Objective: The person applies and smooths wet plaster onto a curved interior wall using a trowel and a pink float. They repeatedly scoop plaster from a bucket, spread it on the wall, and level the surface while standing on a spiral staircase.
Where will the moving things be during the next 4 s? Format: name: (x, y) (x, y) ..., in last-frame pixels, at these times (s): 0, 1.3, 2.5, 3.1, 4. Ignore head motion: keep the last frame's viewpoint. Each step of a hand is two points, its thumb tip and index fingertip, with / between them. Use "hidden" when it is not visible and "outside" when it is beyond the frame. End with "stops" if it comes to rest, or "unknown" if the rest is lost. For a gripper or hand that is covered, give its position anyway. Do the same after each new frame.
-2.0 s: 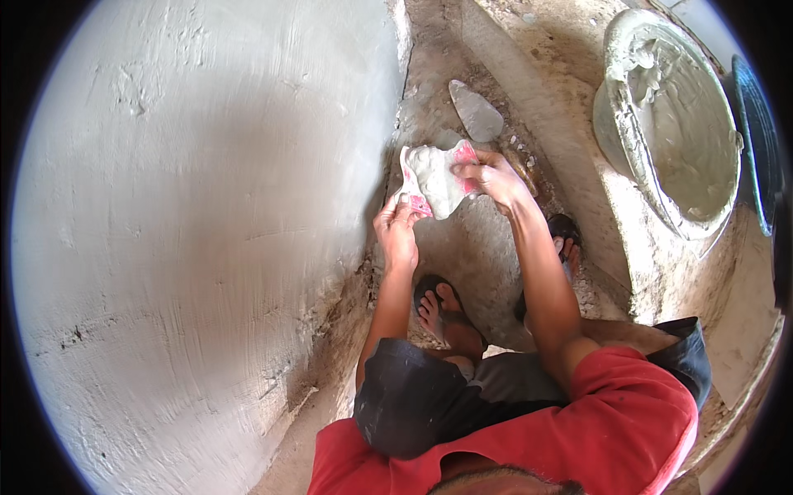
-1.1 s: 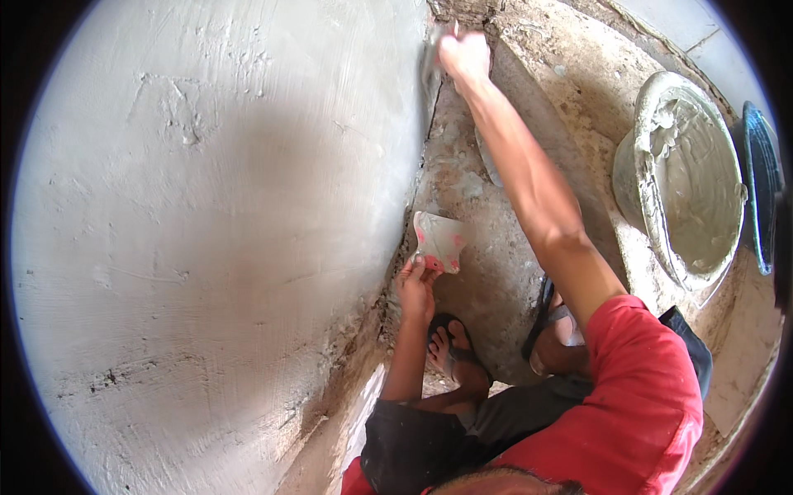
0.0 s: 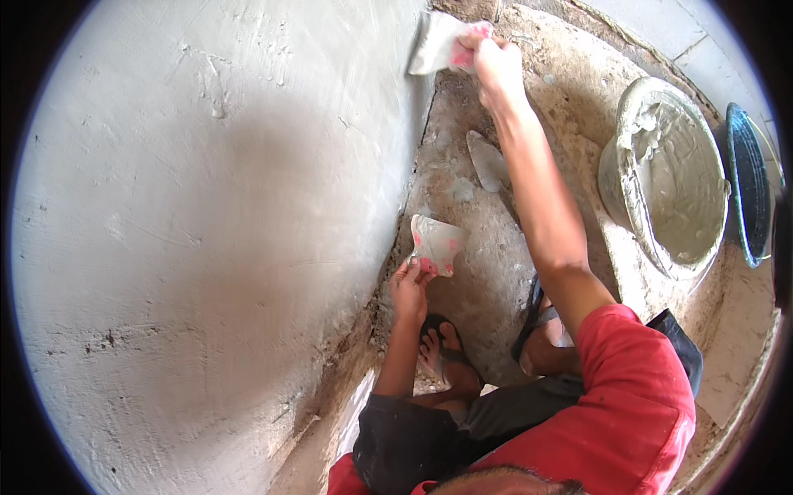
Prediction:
pink plastic plaster scraper: (446, 43) (439, 48) (428, 65) (440, 100) (424, 41)
right hand: (471, 40)/(457, 37) (456, 37)/(444, 42) (443, 51)/(434, 58) (439, 112)/(439, 104) (466, 42)/(449, 39)

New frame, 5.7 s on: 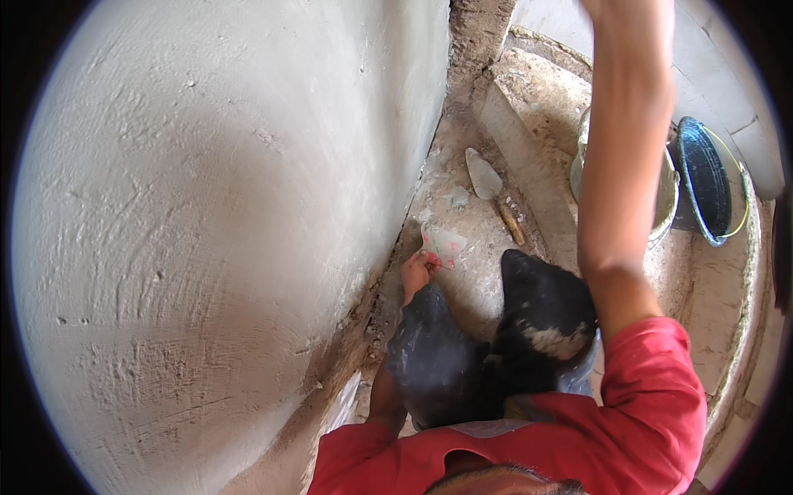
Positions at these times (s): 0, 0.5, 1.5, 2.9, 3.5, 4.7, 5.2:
pink plastic plaster scraper: hidden (419, 166) (401, 146) hidden (589, 149) (529, 145) (388, 44)
pink plastic plaster scraper: (442, 245) (430, 256) (435, 252) (434, 251) (434, 248) (431, 234) (389, 226)
left hand: (423, 253)/(431, 256) (415, 264)/(424, 270) (419, 259)/(428, 265) (418, 253)/(424, 261) (417, 252)/(424, 255) (404, 238)/(411, 242) (360, 239)/(370, 242)

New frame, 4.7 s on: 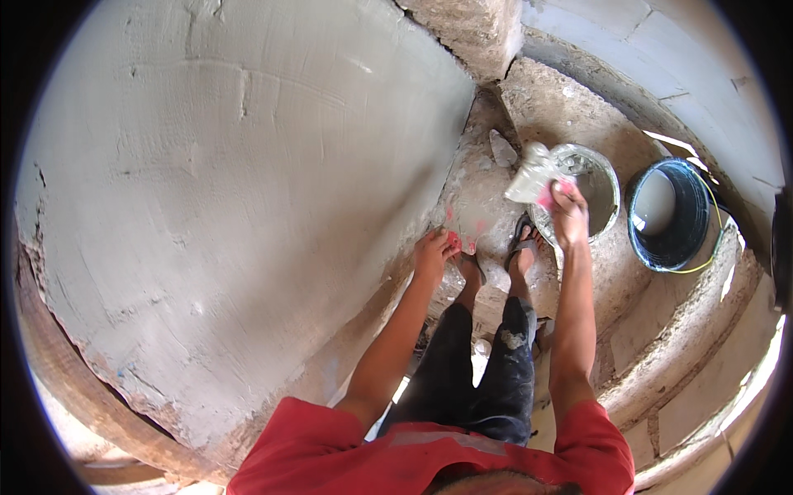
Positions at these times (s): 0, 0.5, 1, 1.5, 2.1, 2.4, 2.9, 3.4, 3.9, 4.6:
pink plastic plaster scraper: (538, 183) (436, 70) (454, 92) (424, 54) outside hidden (356, 85) outside outside (368, 107)
pink plastic plaster scraper: (461, 228) (435, 220) (434, 231) (439, 248) (432, 259) (427, 259) (418, 265) (414, 264) (411, 277) (399, 273)
left hand: (444, 230)/(448, 230) (417, 230)/(422, 229) (413, 240)/(418, 239) (414, 255)/(419, 254) (405, 269)/(411, 267) (401, 270)/(407, 266) (391, 275)/(399, 269) (385, 274)/(394, 270) (385, 284)/(393, 279) (373, 282)/(379, 281)
right hand: (555, 187)/(554, 177) (419, 79)/(426, 69) (464, 85)/(461, 94) (432, 48)/(427, 48) outside unknown

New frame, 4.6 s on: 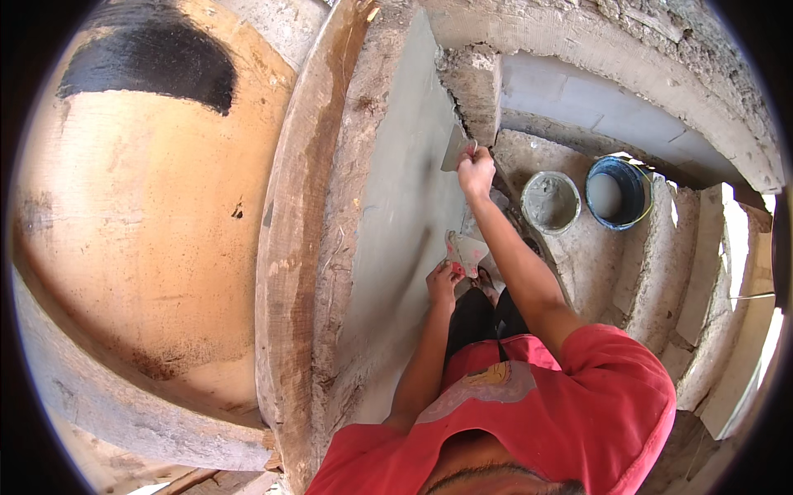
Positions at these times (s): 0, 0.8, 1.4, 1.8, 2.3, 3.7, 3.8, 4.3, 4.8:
pink plastic plaster scraper: (456, 150) (435, 83) (470, 223) (551, 218) (541, 211) (453, 139) (420, 135) (454, 120) (396, 216)
pink plastic plaster scraper: (465, 252) (458, 256) (458, 263) (475, 269) (491, 266) (475, 274) (482, 264) (468, 276) (463, 281)
left hand: (449, 261)/(452, 262) (441, 266)/(444, 265) (443, 269)/(448, 271) (462, 273)/(463, 275) (477, 273)/(480, 274) (470, 267)/(475, 269) (467, 275)/(470, 277) (453, 282)/(457, 283) (448, 284)/(449, 282)
right hand: (467, 151)/(468, 151) (453, 99)/(455, 91) (484, 247)/(483, 233) (560, 216)/(560, 220) (552, 197)/(549, 195) (460, 157)/(461, 154) (420, 160)/(424, 149) (462, 133)/(462, 133) (403, 249)/(402, 234)

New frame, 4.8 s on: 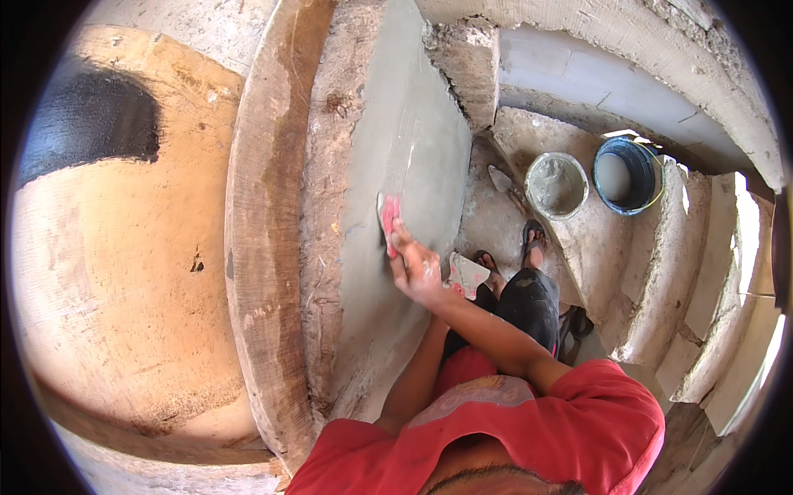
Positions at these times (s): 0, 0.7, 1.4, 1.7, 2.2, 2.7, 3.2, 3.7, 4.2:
pink plastic plaster scraper: (389, 220) (422, 154) (371, 295) (432, 160) (393, 295) (395, 275) (415, 255) (368, 278) (367, 278)
pink plastic plaster scraper: (466, 275) (462, 283) (467, 279) (464, 277) (449, 266) (411, 300) (407, 310) (402, 307) (419, 308)
left hand: (450, 279)/(451, 276) (448, 289)/(451, 288) (451, 284)/(454, 282) (449, 282)/(453, 282) (438, 276)/(439, 274) (418, 315)/(416, 305) (415, 324)/(417, 315) (397, 317)/(396, 311) (427, 319)/(426, 314)
right hand: (399, 255)/(396, 240) (434, 176)/(435, 171) (388, 320)/(381, 310) (445, 187)/(452, 182) (424, 311)/(424, 306) (412, 300)/(418, 298) (429, 248)/(423, 245) (386, 261)/(375, 257) (380, 257)/(372, 257)

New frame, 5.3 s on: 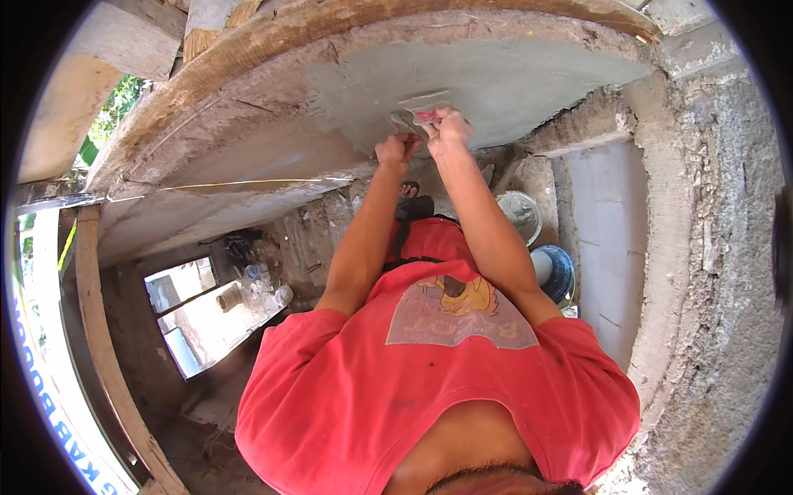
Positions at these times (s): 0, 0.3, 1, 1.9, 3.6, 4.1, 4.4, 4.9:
pink plastic plaster scraper: (428, 106) (449, 64) (512, 67) (550, 177) (502, 159) (466, 122) (416, 78) (428, 78)
pink plastic plaster scraper: (406, 127) (408, 126) (406, 125) (505, 171) (406, 138) (397, 114) (401, 119) hidden
left hand: (405, 134)/(408, 132) (401, 133)/(405, 131) (393, 136)/(399, 134) (475, 158)/(485, 151) (391, 133)/(397, 123) (376, 117)/(383, 109) (376, 118)/(382, 106) (379, 119)/(390, 107)
right hand: (439, 112)/(444, 109) (469, 81)/(474, 76) (533, 89)/(534, 84) (553, 204)/(560, 188) (515, 175)/(515, 164) (458, 136)/(458, 130) (374, 96)/(404, 80) (398, 95)/(423, 84)

